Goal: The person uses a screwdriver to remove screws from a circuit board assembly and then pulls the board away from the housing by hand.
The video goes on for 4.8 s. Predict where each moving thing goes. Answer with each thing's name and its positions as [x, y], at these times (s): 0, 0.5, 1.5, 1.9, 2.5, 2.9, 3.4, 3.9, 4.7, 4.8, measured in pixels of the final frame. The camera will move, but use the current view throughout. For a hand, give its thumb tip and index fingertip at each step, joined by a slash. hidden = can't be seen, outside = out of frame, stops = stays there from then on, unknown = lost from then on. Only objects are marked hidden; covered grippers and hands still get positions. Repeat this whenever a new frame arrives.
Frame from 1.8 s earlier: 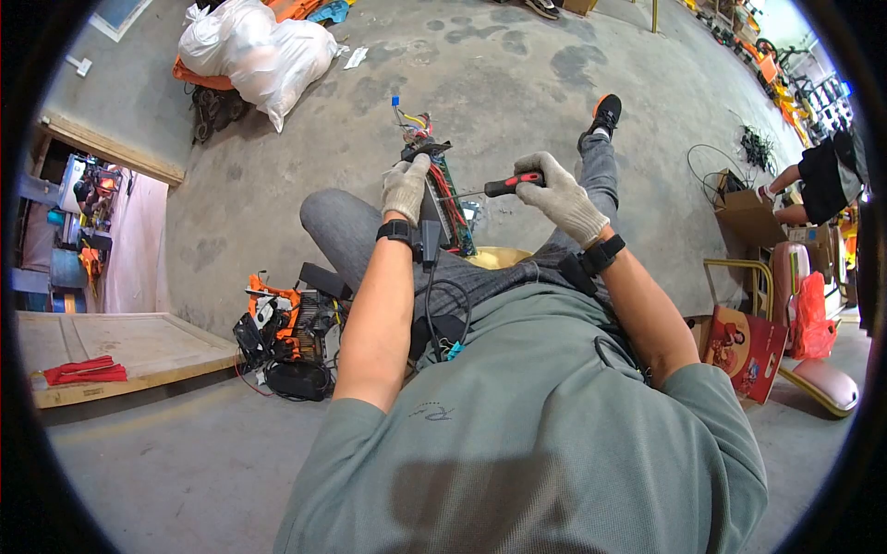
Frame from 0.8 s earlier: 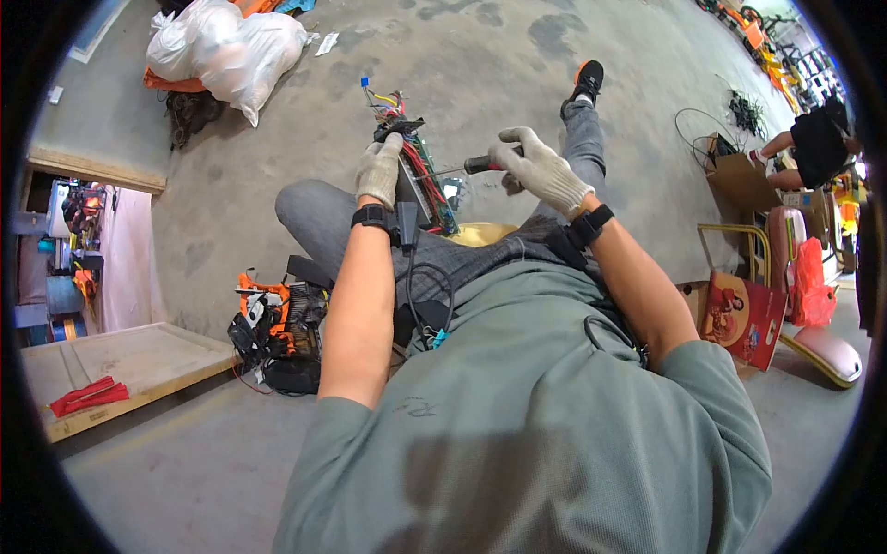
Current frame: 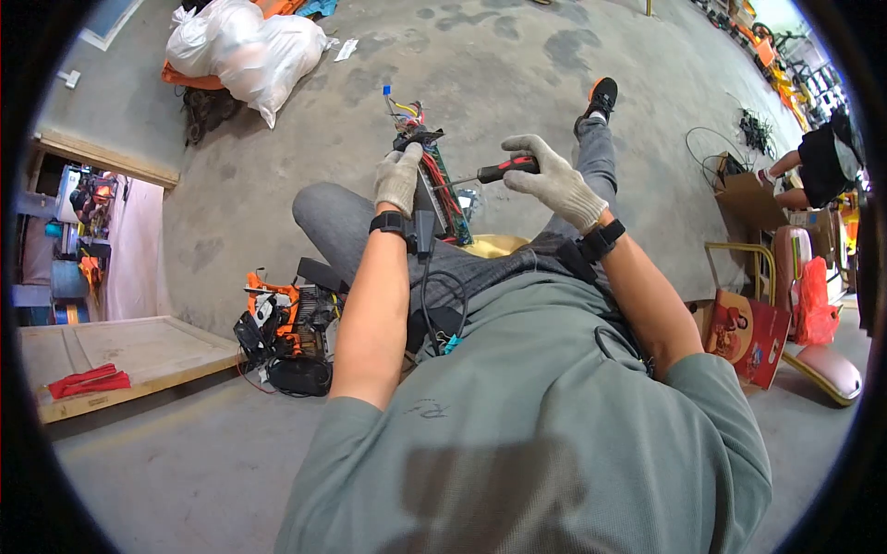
right hand: [512, 162]/[508, 142] [513, 164]/[514, 156] [514, 159]/[512, 150] [511, 165]/[513, 154] [513, 159]/[511, 144] [515, 161]/[513, 154] [512, 164]/[514, 159] [517, 168]/[517, 158] [513, 160]/[511, 153] [516, 162]/[510, 158]

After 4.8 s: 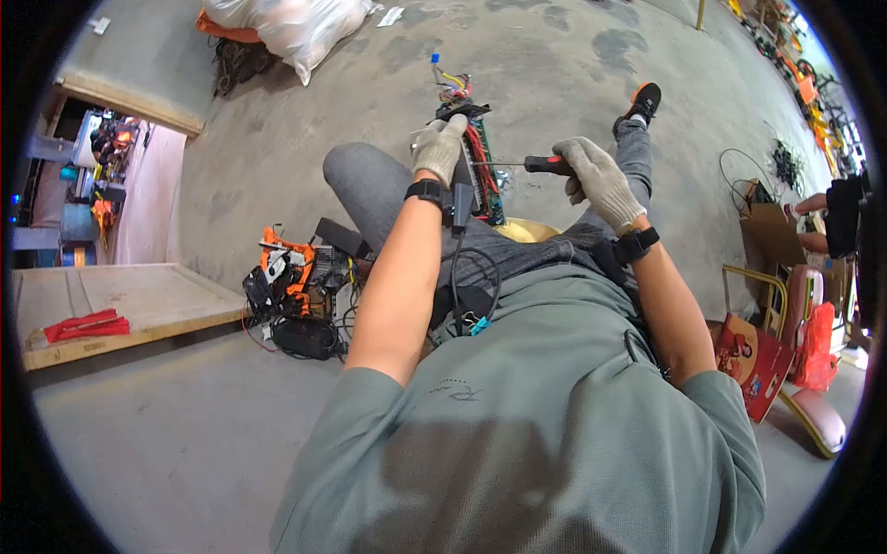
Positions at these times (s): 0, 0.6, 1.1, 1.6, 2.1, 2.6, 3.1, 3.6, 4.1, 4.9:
red and black screwdriver: [534, 163] [534, 160] [533, 163] [534, 165] [534, 165] [534, 165] [534, 161] [533, 159] [532, 158] [564, 150]
right hand: [563, 156]/[556, 151] [564, 148]/[560, 143] [561, 152]/[557, 141] [560, 159]/[560, 152] [561, 161]/[559, 160] [559, 164]/[557, 156] [558, 159]/[561, 147] [559, 155]/[564, 142] [563, 166]/[562, 145] [595, 147]/[590, 136]

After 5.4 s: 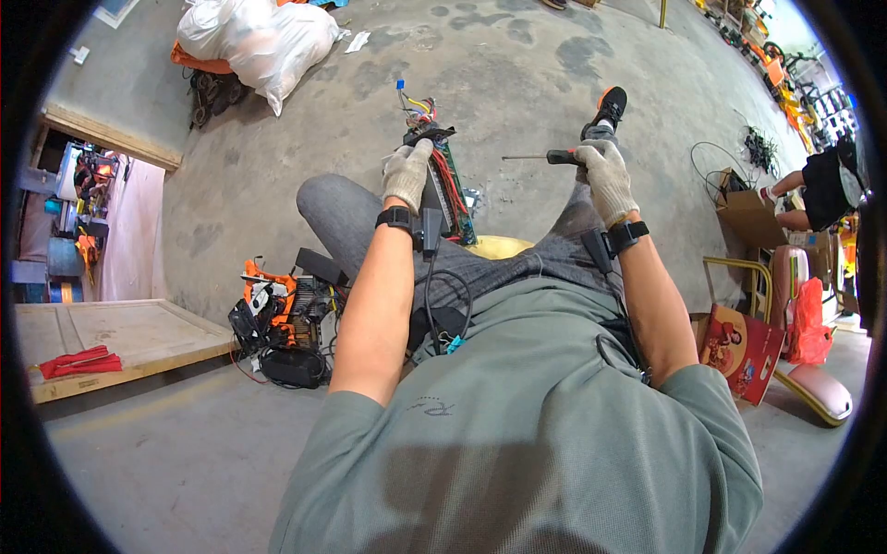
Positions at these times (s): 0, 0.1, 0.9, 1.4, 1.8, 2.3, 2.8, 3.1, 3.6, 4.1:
red and black screwdriver: [556, 157] [560, 158] [512, 162] [496, 170] stops
right hand: [580, 149]/[579, 147] [581, 150]/[583, 148] [545, 146]/[538, 143] [518, 163]/[522, 154] [517, 164]/[521, 156] [518, 154]/[524, 168] [508, 161]/[512, 143] [515, 165]/[521, 156] [516, 165]/[516, 154] [516, 159]/[517, 149]

